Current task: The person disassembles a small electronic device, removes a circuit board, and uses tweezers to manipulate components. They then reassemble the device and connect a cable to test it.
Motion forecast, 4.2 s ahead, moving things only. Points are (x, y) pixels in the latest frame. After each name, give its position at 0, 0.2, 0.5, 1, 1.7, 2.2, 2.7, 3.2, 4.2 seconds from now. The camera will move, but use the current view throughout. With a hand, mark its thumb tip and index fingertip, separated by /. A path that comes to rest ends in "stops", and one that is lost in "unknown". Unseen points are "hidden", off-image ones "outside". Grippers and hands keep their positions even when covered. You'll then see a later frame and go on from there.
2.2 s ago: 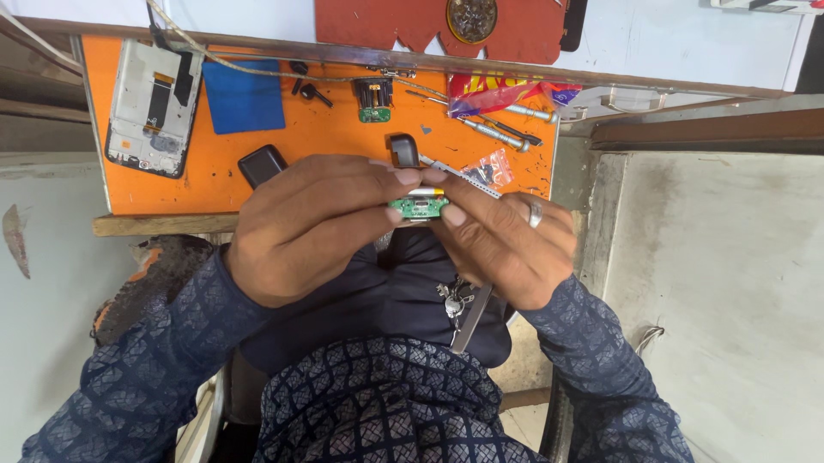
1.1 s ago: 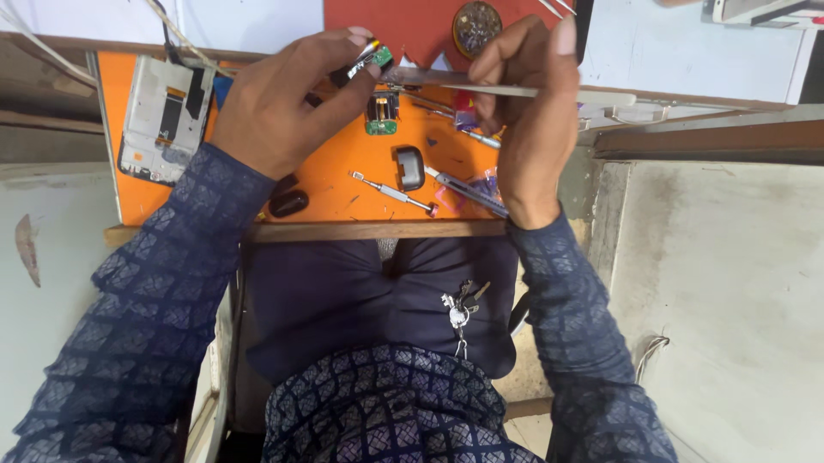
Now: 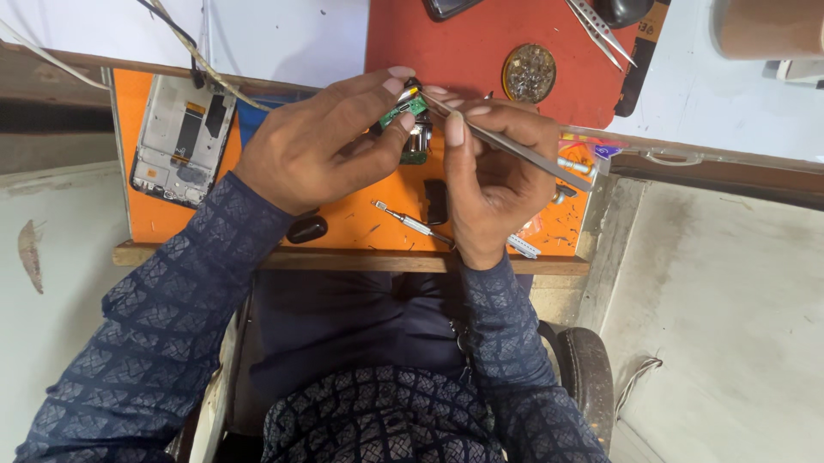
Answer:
black earbud case insert with green circuit board and battery: (402, 105) (401, 103) (401, 99) (400, 98) (421, 152) (477, 236) (480, 237) (472, 239) (475, 242)
long metal tweezers: (509, 144) (507, 145) (501, 146) (492, 148) (549, 176) (617, 260) (625, 262) (618, 264) (619, 273)
left hand: (390, 126)/(398, 127) (396, 128)/(396, 132) (393, 133)/(392, 130) (395, 131)/(396, 122) (405, 171)/(406, 157) (453, 238)/(457, 241) (447, 246)/(436, 265) (438, 250)/(427, 267) (451, 259)/(433, 263)
right hand: (454, 122)/(478, 126) (452, 121)/(476, 125) (449, 121)/(474, 116) (439, 119)/(461, 121) (513, 163)/(526, 159) (567, 250)/(579, 243) (575, 253)/(581, 248) (564, 255)/(575, 253) (563, 260)/(576, 256)

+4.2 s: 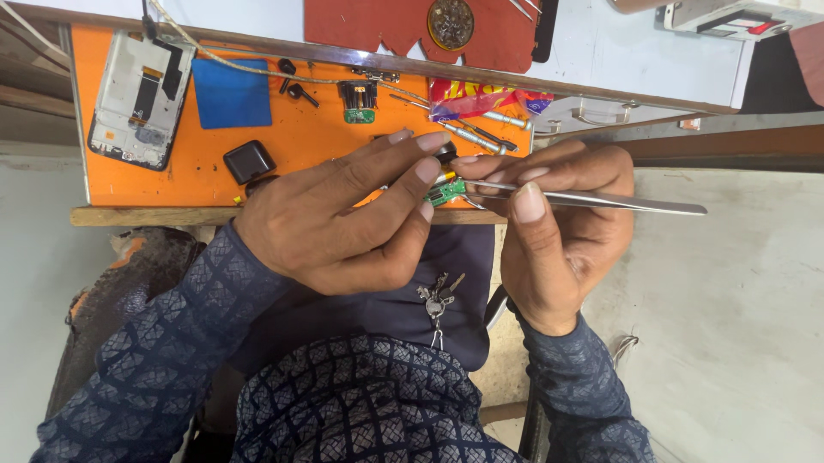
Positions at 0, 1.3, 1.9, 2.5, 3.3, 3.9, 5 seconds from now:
long metal tweezers: (583, 199) (596, 176) (595, 190) (592, 198) (581, 205) (578, 203) (547, 166)
left hand: (420, 202)/(402, 206) (445, 206)/(421, 151) (429, 199)/(415, 214) (427, 201)/(408, 220) (422, 201)/(408, 211) (417, 196)/(399, 221) (422, 217)/(436, 212)
right hand: (530, 190)/(542, 189) (556, 171)/(562, 168) (564, 185)/(563, 179) (549, 191)/(550, 187) (526, 203)/(541, 196) (513, 193)/(528, 191) (493, 174)/(510, 175)

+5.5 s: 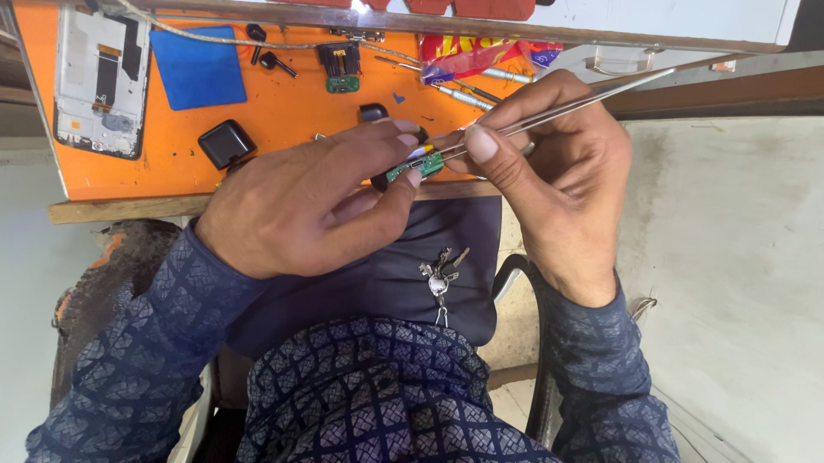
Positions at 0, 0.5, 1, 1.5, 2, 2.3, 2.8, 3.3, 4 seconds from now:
black earbud case insert with green circuit board and battery: (412, 161) (415, 162) (418, 166) (421, 168) (420, 168) (418, 162) (412, 159) (337, 96) (287, 188)
long metal tweezers: (541, 118) (539, 117) (540, 116) (542, 115) (543, 114) (546, 119) (553, 124) (429, 107) (430, 103)
braided charging cable with black plug: (238, 42) (238, 42) (238, 42) (238, 42) (238, 42) (238, 42) (238, 42) (238, 42) outside
left hand: (396, 189)/(411, 179) (394, 187)/(406, 184) (396, 183)/(409, 188) (398, 184)/(408, 188) (403, 182)/(409, 186) (395, 177)/(406, 185) (380, 175)/(396, 180) (339, 126)/(304, 80) (294, 212)/(263, 178)
right hand: (475, 134)/(495, 120) (472, 136)/(493, 134) (477, 135)/(493, 124) (487, 131)/(497, 125) (480, 131)/(496, 125) (487, 131)/(500, 134) (497, 127)/(509, 128) (441, 138)/(453, 127) (344, 57)/(313, 4)

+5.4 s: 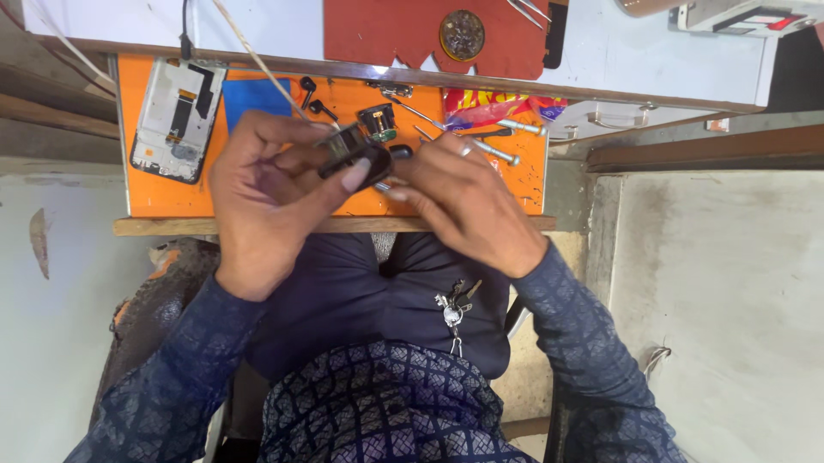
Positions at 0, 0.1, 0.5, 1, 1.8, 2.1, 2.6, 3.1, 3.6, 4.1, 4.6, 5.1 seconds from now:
black earbud case insert with green circuit board and battery: (352, 152) (328, 138) (262, 116) (350, 185) (397, 235) (399, 238) (404, 246) (395, 223) (390, 173) (394, 172) (393, 180) (394, 180)
braided charging cable with black plug: (290, 99) (267, 96) (518, 132) (541, 73) (442, 122) (437, 125) (434, 127) (405, 110) (383, 58) (379, 60) (382, 71) (383, 73)
left hand: (350, 176)/(313, 141) (327, 158)/(287, 132) (265, 134)/(219, 107) (351, 207)/(332, 180) (386, 261)/(381, 230) (388, 266)/(382, 234) (396, 272)/(392, 239) (390, 248)/(379, 213) (387, 195)/(373, 155) (394, 197)/(376, 156) (392, 202)/(376, 164) (391, 203)/(376, 166)
right hand: (408, 198)/(401, 176) (437, 181)/(423, 165) (544, 138)/(537, 128) (501, 151)/(503, 157) (405, 207)/(415, 204) (403, 213)/(409, 208) (403, 225)/(408, 218) (425, 167)/(411, 182) (413, 192)/(406, 145) (416, 199)/(413, 151) (414, 202)/(412, 158) (415, 202)/(411, 158)

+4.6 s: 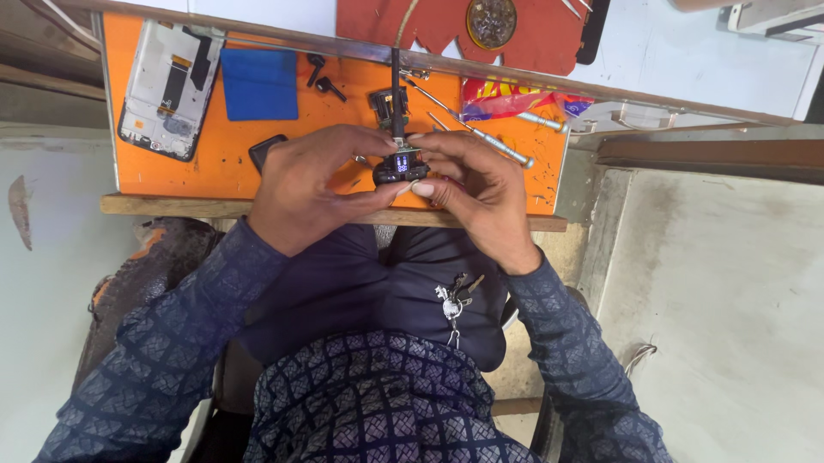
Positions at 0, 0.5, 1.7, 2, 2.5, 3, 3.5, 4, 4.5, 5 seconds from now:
black earbud case insert with green circuit board and battery: (400, 165) (401, 165) (401, 164) (400, 166) (412, 188) (420, 202) (407, 164) (409, 168) (416, 147) (422, 142)
braided charging cable with black plug: (397, 45) (397, 46) (397, 50) (396, 50) (427, 77) (442, 98) (401, 52) (400, 57) (442, 42) (488, 53)
left hand: (399, 188)/(384, 147) (398, 189)/(384, 149) (399, 191)/(384, 149) (398, 191)/(384, 148) (411, 208)/(404, 172) (419, 227)/(415, 186) (399, 189)/(386, 145) (401, 194)/(388, 151) (408, 177)/(393, 123) (401, 162)/(389, 140)
right hand: (421, 188)/(422, 140) (422, 188)/(421, 141) (422, 188)/(419, 143) (423, 189)/(420, 144) (441, 157)/(424, 135) (431, 160)/(424, 162) (428, 190)/(429, 141) (424, 188)/(424, 146) (424, 169)/(439, 128) (425, 168)/(453, 140)

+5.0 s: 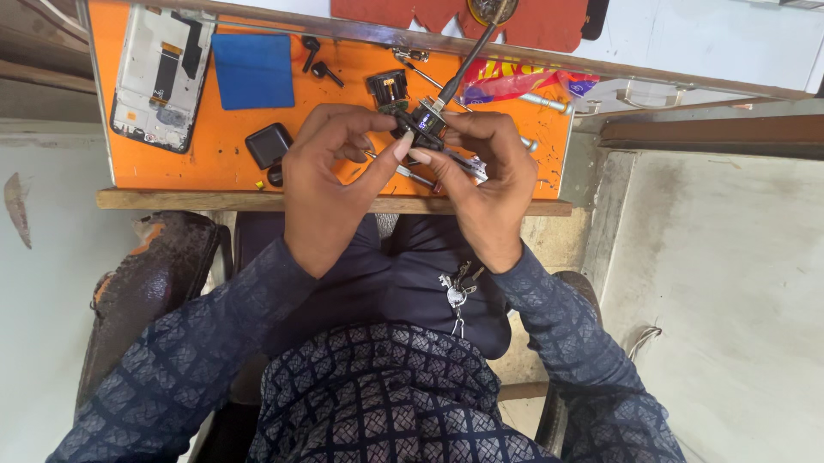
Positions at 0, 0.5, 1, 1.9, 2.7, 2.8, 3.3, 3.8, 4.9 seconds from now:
braided charging cable with black plug: (489, 31) (479, 39) (479, 37) (476, 44) (460, 31) (462, 30) (486, 19) outside outside
black wireless earbud: hidden hidden hidden hidden (397, 142) (396, 141) (417, 154) outside outside
left hand: (400, 148)/(387, 125) (389, 145)/(386, 133) (391, 143)/(388, 133) (388, 142)/(396, 141) (394, 163)/(386, 146) (397, 162)/(389, 147) (406, 171)/(395, 149) outside (416, 153)/(413, 103)
right hand: (425, 153)/(454, 124) (415, 161)/(439, 134) (414, 159)/(441, 133) (414, 164)/(437, 135) (424, 156)/(443, 124) (425, 156)/(446, 125) (444, 145)/(468, 113) (439, 149)/(454, 107) (447, 144)/(448, 98)

